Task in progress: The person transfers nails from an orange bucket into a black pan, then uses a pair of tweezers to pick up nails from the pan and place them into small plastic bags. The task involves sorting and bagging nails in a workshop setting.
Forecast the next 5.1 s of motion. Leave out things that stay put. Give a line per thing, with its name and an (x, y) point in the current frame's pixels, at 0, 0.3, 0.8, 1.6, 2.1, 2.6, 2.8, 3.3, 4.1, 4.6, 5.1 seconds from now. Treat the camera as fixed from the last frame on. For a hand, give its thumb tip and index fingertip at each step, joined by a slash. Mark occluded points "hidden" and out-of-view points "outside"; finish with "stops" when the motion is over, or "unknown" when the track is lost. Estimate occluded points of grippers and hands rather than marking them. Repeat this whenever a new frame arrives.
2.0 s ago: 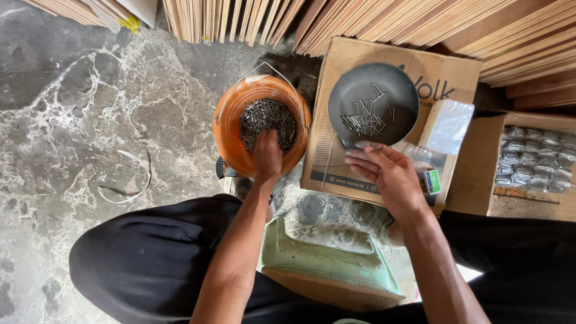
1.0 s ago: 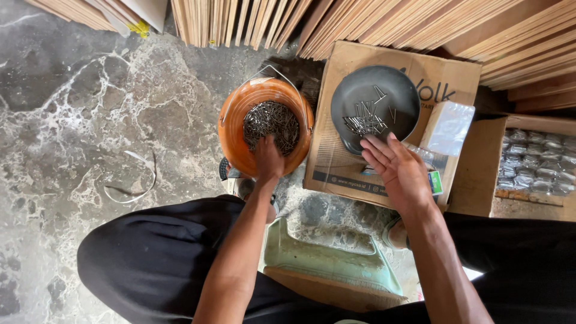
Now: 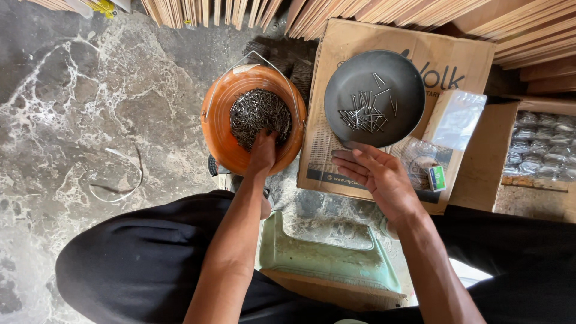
small bunch of nails: hidden hidden (263, 129) (360, 150) hidden hidden hidden hidden hidden hidden hidden
small bunch of nails: hidden hidden hidden hidden hidden hidden hidden hidden (263, 125) (367, 155) hidden
left hand: (272, 150)/(275, 137) (274, 156)/(278, 146) (271, 145)/(270, 129) (357, 161)/(360, 155) (269, 133)/(271, 127) (278, 148)/(279, 138) (281, 148)/(279, 139) (269, 147)/(272, 141) (272, 139)/(271, 125) (362, 178)/(377, 165) (273, 131)/(277, 120)
right hand: (358, 154)/(347, 143) (357, 154)/(346, 144) (354, 156)/(342, 147) (366, 151)/(348, 151) (361, 161)/(382, 136) (320, 181)/(314, 162) (319, 181)/(314, 162) (323, 182)/(313, 164) (318, 186)/(311, 168) (368, 156)/(354, 151) (383, 149)/(378, 141)

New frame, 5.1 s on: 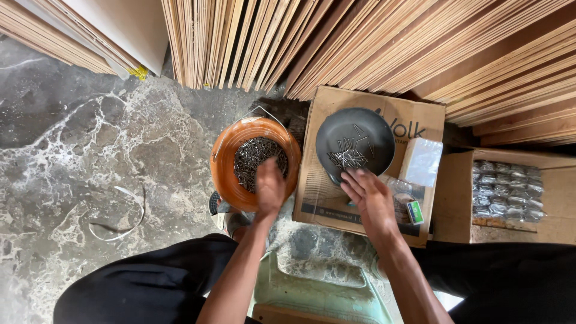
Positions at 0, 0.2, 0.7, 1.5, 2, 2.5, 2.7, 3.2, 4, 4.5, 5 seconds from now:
left hand: (275, 165)/(278, 156) (264, 182)/(264, 174) (271, 188)/(273, 172) (274, 190)/(274, 181) (270, 184)/(272, 181) (268, 185)/(269, 182) (270, 183)/(272, 181) (286, 156)/(286, 153) (283, 161)/(287, 156) (270, 190)/(271, 173) (270, 194)/(273, 185)
right hand: (361, 172)/(358, 170) (340, 181)/(339, 171) (324, 188)/(321, 179) (322, 190)/(319, 181) (320, 190)/(316, 181) (319, 189)/(315, 181) (320, 190)/(316, 181) (319, 197)/(316, 186) (361, 172)/(360, 166) (322, 188)/(317, 178) (314, 190)/(309, 181)

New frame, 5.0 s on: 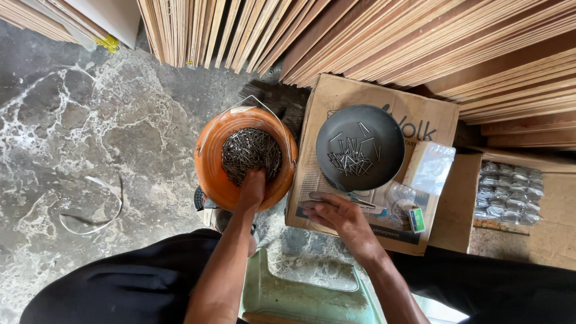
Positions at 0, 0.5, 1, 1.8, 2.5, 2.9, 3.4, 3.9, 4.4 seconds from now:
small bunch of nails: hidden hidden hidden (254, 170) (344, 193) hidden hidden hidden hidden
left hand: (262, 192)/(265, 182) (261, 191)/(263, 184) (262, 192)/(264, 185) (261, 192)/(261, 181) (335, 199)/(340, 193) (330, 183)/(336, 175) (261, 189)/(265, 172) (265, 186)/(267, 174) (261, 184)/(269, 179)
right hand: (316, 208)/(310, 194) (314, 209)/(307, 196) (314, 211)/(307, 198) (313, 212)/(306, 199) (350, 197)/(334, 187) (380, 190)/(355, 181) (349, 196)/(348, 171) (314, 214)/(304, 195) (310, 216)/(300, 201)

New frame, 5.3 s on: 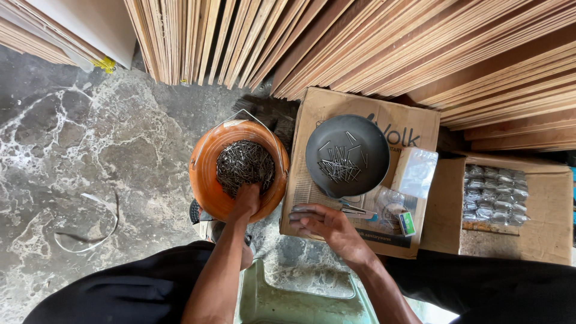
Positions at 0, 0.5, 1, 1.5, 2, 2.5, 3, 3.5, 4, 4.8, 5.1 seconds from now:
small bunch of nails: hidden (242, 179) (346, 194) hidden hidden hidden hidden hidden hidden hidden hidden
small bunch of nails: hidden hidden hidden hidden hidden hidden hidden (246, 177) (346, 194) hidden hidden
left hand: (251, 197)/(259, 195) (249, 194)/(253, 184) (336, 216)/(347, 212) (273, 174)/(275, 172) (254, 193)/(256, 172) (253, 195)/(262, 184) (254, 187)/(254, 195) (252, 180)/(252, 177) (338, 216)/(350, 211) (253, 195)/(253, 186) (251, 200)/(254, 182)
right hand: (300, 221)/(292, 209) (313, 228)/(303, 221) (354, 195)/(339, 190) (359, 201)/(347, 189) (304, 219)/(294, 209) (302, 218)/(293, 207) (304, 219)/(294, 208) (306, 225)/(297, 211) (354, 197)/(336, 196) (339, 199)/(336, 183) (326, 201)/(322, 186)

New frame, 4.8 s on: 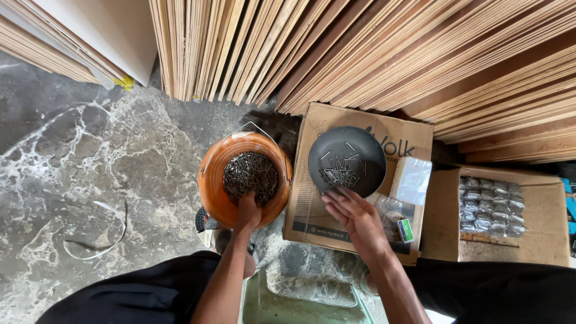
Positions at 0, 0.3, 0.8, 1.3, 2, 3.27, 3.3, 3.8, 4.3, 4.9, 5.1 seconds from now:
left hand: (259, 204)/(259, 195) (257, 209)/(260, 192) (254, 210)/(257, 200) (255, 206)/(258, 191) (287, 192)/(290, 181) (263, 205)/(263, 188) (263, 205)/(264, 187) (263, 204)/(266, 190) (265, 210)/(268, 202) (270, 205)/(266, 202) (269, 195)/(269, 192)
right hand: (341, 198)/(338, 186) (329, 201)/(325, 189) (326, 201)/(322, 190) (324, 203)/(318, 192) (325, 210)/(321, 199) (323, 204)/(315, 196) (322, 204)/(314, 197) (319, 205)/(310, 196) (320, 207)/(311, 199) (320, 209)/(311, 201) (319, 214)/(312, 204)

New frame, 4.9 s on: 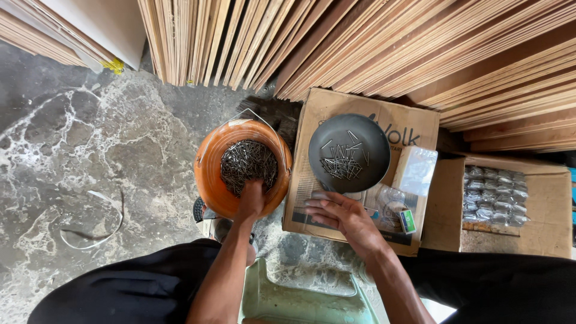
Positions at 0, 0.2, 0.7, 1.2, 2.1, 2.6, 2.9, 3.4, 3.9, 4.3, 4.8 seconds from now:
small bunch of nails: hidden (262, 179) (341, 189) hidden hidden hidden hidden hidden hidden hidden hidden
small bunch of nails: hidden hidden hidden hidden hidden hidden hidden hidden (250, 182) (300, 171) hidden
left hand: (269, 194)/(266, 191) (268, 185)/(268, 182) (339, 210)/(344, 206) (306, 168)/(303, 169) (255, 200)/(260, 191) (258, 205)/(264, 195) (262, 204)/(266, 193) (260, 202)/(266, 198) (259, 201)/(256, 186) (300, 184)/(303, 174) (303, 175)/(306, 168)
right hand: (322, 202)/(312, 193) (321, 208)/(313, 196) (347, 188)/(334, 187) (355, 176)/(339, 179) (320, 202)/(315, 193) (316, 206)/(310, 196) (316, 207)/(310, 198) (315, 207)/(308, 196) (317, 209)/(309, 199) (333, 197)/(328, 183) (360, 188)/(347, 183)

